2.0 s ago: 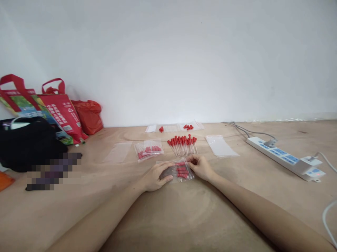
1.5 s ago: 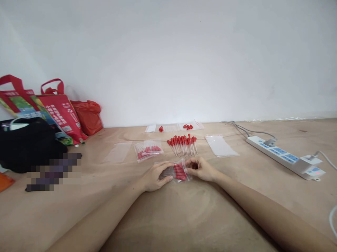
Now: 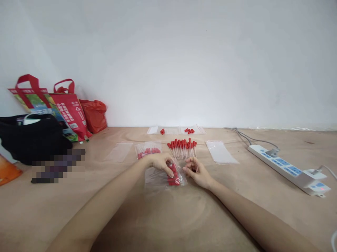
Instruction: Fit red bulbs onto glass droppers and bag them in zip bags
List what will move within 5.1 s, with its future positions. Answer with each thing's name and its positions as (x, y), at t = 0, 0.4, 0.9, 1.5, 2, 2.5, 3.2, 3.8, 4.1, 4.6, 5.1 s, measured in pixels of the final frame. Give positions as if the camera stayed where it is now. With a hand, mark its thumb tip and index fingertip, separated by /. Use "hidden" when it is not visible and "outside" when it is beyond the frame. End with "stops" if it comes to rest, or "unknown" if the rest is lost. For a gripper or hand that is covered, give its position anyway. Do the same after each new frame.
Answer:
zip bag filled with droppers: (165, 176) (153, 136) (149, 150) stops
clear zip bag: (120, 152) (120, 152) (119, 148) (126, 192) (174, 171) (171, 171) (172, 172) (175, 173) (176, 173) stops
glass dropper with red bulb: hidden hidden hidden hidden hidden hidden hidden (195, 150) (194, 150) (195, 146) (197, 162)
left hand: (175, 178)/(174, 173) (159, 139)/(156, 135) (141, 150)/(144, 144) (117, 223)/(131, 201) (174, 178)/(179, 169) (174, 182)/(177, 176) (172, 183)/(176, 165) (173, 182)/(176, 169) stops
right hand: (183, 169)/(186, 164) (183, 168)/(185, 163) (183, 169)/(184, 164) (183, 172)/(182, 169) (185, 176)/(185, 178) (186, 189)/(179, 174) (185, 193)/(175, 170) (189, 170)/(185, 169) (192, 145)/(192, 146) (193, 135)/(193, 140) (203, 152)/(206, 153)

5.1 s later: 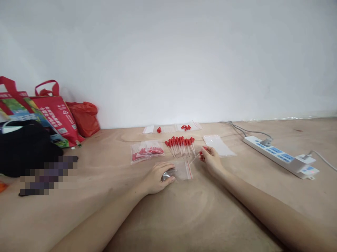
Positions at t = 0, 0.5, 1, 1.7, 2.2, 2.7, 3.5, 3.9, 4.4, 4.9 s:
glass dropper with red bulb: (196, 157) (182, 167) (182, 175) (181, 174) (181, 174) (181, 174) (181, 174) (181, 174) (181, 174) hidden
glass dropper with red bulb: hidden (193, 146) (193, 146) (198, 149) (200, 151) (194, 159) (181, 170) (181, 170) (181, 170) hidden
glass dropper with red bulb: hidden hidden hidden hidden hidden hidden (191, 146) (191, 146) (204, 153) (185, 166)
right hand: (201, 148)/(204, 149) (186, 167)/(188, 165) (190, 169)/(196, 175) unknown

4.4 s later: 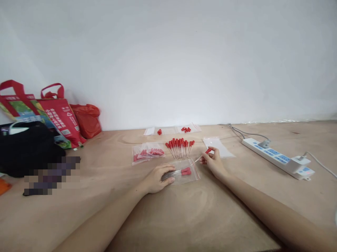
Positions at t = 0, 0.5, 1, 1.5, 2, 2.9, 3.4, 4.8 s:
glass dropper with red bulb: (203, 155) (185, 167) (182, 169) (182, 169) (182, 169) (182, 169) (182, 169) hidden
glass dropper with red bulb: (191, 148) (191, 148) (191, 148) (193, 147) (197, 151) (204, 159) (202, 163) (183, 178)
right hand: (203, 153)/(208, 149) (191, 162)/(190, 162) (192, 159)/(190, 154) (190, 142)/(191, 143) (197, 143)/(196, 143) (211, 148)/(209, 152) (206, 152)/(206, 155) (191, 173)/(192, 170)

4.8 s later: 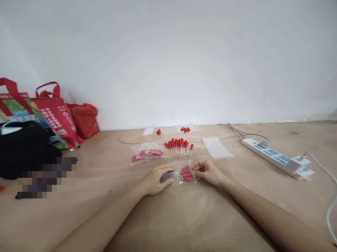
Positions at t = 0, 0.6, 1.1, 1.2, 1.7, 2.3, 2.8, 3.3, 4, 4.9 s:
glass dropper with red bulb: (191, 151) (191, 151) (193, 148) (198, 148) (216, 170) (203, 157) (193, 161) (190, 163) stops
right hand: (191, 174)/(192, 171) (193, 158)/(194, 157) (192, 148)/(193, 146) (194, 147)/(194, 145) (207, 151)/(206, 154) (211, 148)/(209, 150) (200, 156)/(202, 156) (197, 160)/(196, 160) (195, 160)/(197, 161) (194, 163)/(195, 161)

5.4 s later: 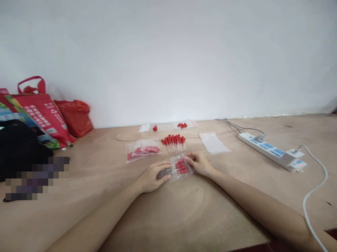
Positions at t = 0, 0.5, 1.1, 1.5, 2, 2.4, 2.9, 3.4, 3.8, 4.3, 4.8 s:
clear zip bag: (177, 168) (176, 169) (175, 173) (167, 187) (148, 164) (121, 157) (111, 147) (121, 160) stops
clear zip bag: hidden (213, 143) (213, 143) (213, 143) (213, 143) (213, 143) (213, 143) (210, 141) (178, 169) (172, 175) (174, 178)
left hand: (170, 176)/(174, 167) (169, 177)/(174, 167) (169, 174)/(172, 165) (172, 181)/(172, 164) (149, 154)/(148, 149) (127, 151)/(119, 148) (119, 147)/(112, 145) (110, 157)/(118, 151) (163, 160)/(160, 156) (169, 171)/(170, 167) (163, 164)/(165, 160)
right hand: (184, 159)/(185, 161) (182, 159)/(181, 161) (182, 162)/(180, 165) (179, 168)/(179, 166) (207, 149)/(207, 149) (208, 152)/(208, 152) (207, 153)/(209, 153) (211, 147)/(211, 147) (181, 176)/(178, 175) (181, 172)/(178, 156) (180, 169)/(180, 160)

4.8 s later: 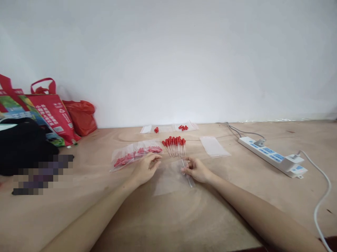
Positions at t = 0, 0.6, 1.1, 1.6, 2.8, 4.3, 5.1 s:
clear zip bag: (173, 177) (171, 173) (171, 174) (171, 174) (168, 171) stops
left hand: (163, 164)/(165, 161) (178, 187)/(176, 163) (179, 187)/(178, 162) (178, 187)/(177, 164) (174, 177)/(174, 162) (176, 188)/(174, 163) (174, 182)/(174, 166)
right hand: (180, 170)/(180, 162) (182, 164)/(182, 158) (182, 171)/(182, 158) (183, 172)/(184, 176) (181, 194)/(171, 174) (183, 149)/(187, 145) (183, 149)/(184, 147)

